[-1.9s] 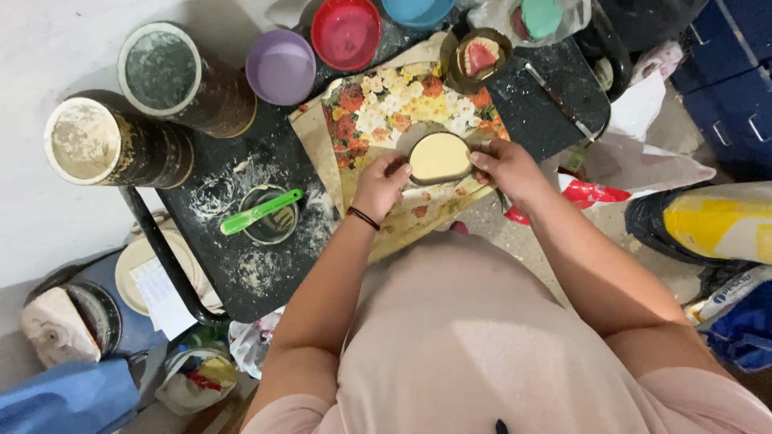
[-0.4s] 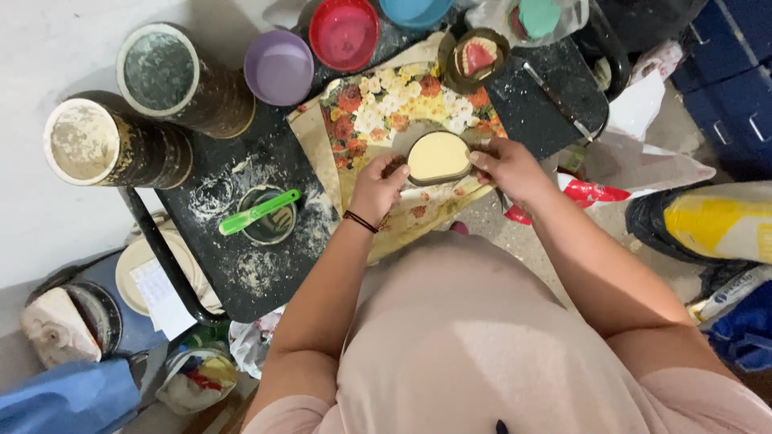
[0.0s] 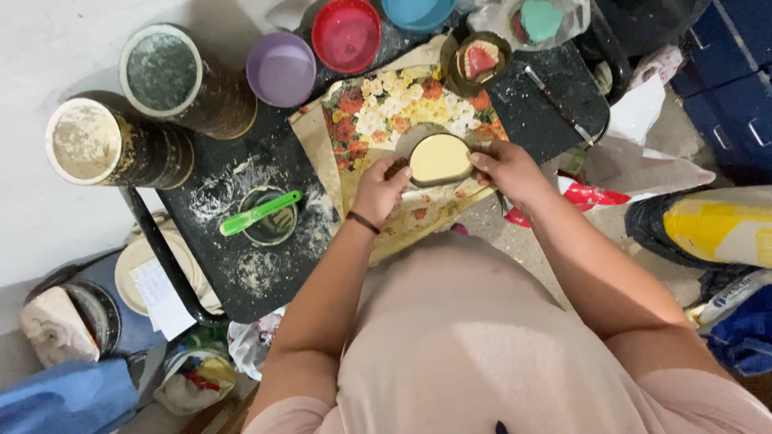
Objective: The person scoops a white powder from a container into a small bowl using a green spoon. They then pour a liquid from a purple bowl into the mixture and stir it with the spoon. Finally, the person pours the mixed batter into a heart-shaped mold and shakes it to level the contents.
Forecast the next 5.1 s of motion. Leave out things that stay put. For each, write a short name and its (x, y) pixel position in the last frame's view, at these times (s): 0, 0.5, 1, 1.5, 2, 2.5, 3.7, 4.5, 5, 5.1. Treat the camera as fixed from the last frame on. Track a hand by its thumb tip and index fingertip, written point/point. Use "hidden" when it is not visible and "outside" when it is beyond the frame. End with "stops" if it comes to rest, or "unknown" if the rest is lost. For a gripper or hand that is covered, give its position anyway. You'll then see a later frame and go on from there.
left hand: (412, 165)/(400, 160) (410, 165)/(399, 159) (411, 163)/(401, 159) (410, 164)/(399, 159) (410, 164)/(399, 160) (411, 166)/(399, 161) (399, 169)/(384, 158) (313, 240)/(242, 188) (303, 213)/(246, 180) (304, 213)/(246, 180)
right hand: (468, 153)/(474, 156) (470, 153)/(475, 157) (471, 153)/(476, 156) (470, 152)/(474, 156) (467, 150)/(473, 155) (467, 151)/(473, 156) (464, 145)/(479, 162) (314, 211)/(305, 214) (321, 222)/(287, 217) (309, 230)/(281, 217)

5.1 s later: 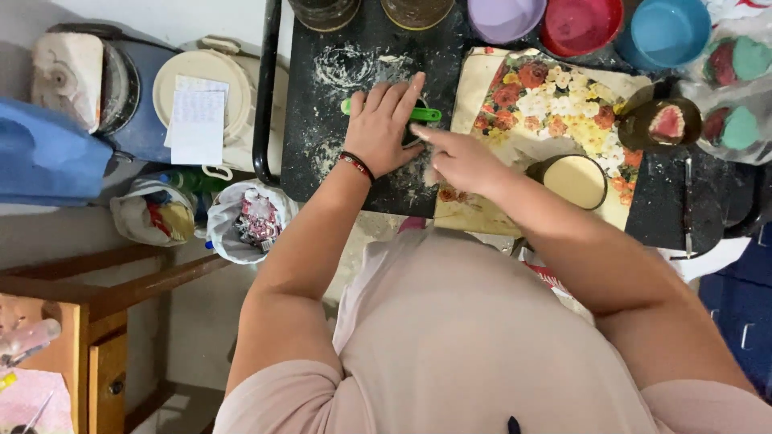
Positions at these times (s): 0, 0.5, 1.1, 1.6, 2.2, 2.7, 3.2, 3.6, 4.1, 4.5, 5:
metal dental flask filled with cream plaster: (572, 182) (572, 182) (559, 179) (577, 186) (729, 401) outside outside outside outside outside outside
left hand: (423, 142)/(419, 74) (418, 150)/(427, 77) (485, 231)/(486, 160) (481, 233)/(483, 165) (580, 324)/(626, 273) outside outside outside outside outside outside
right hand: (434, 160)/(410, 130) (514, 178)/(497, 157) (555, 214)/(564, 144) (565, 215)/(589, 153) (692, 416)/outside outside outside outside outside outside outside

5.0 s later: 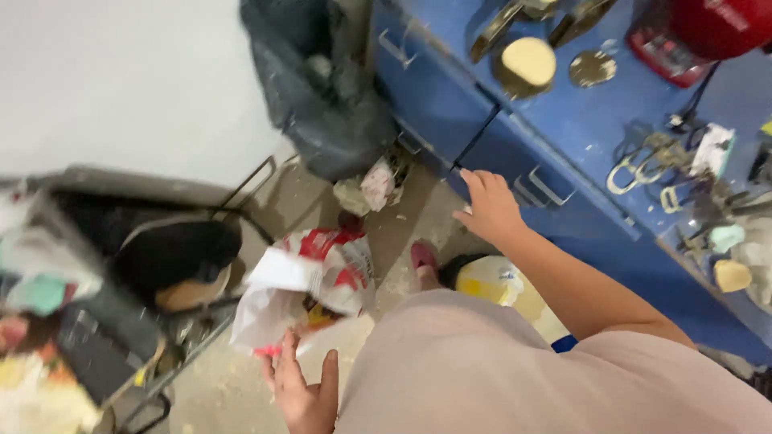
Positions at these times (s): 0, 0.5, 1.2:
left hand: (332, 354)/(287, 334) outside outside
right hand: (456, 213)/(464, 169) (274, 349)/(257, 313) (58, 339)/outside

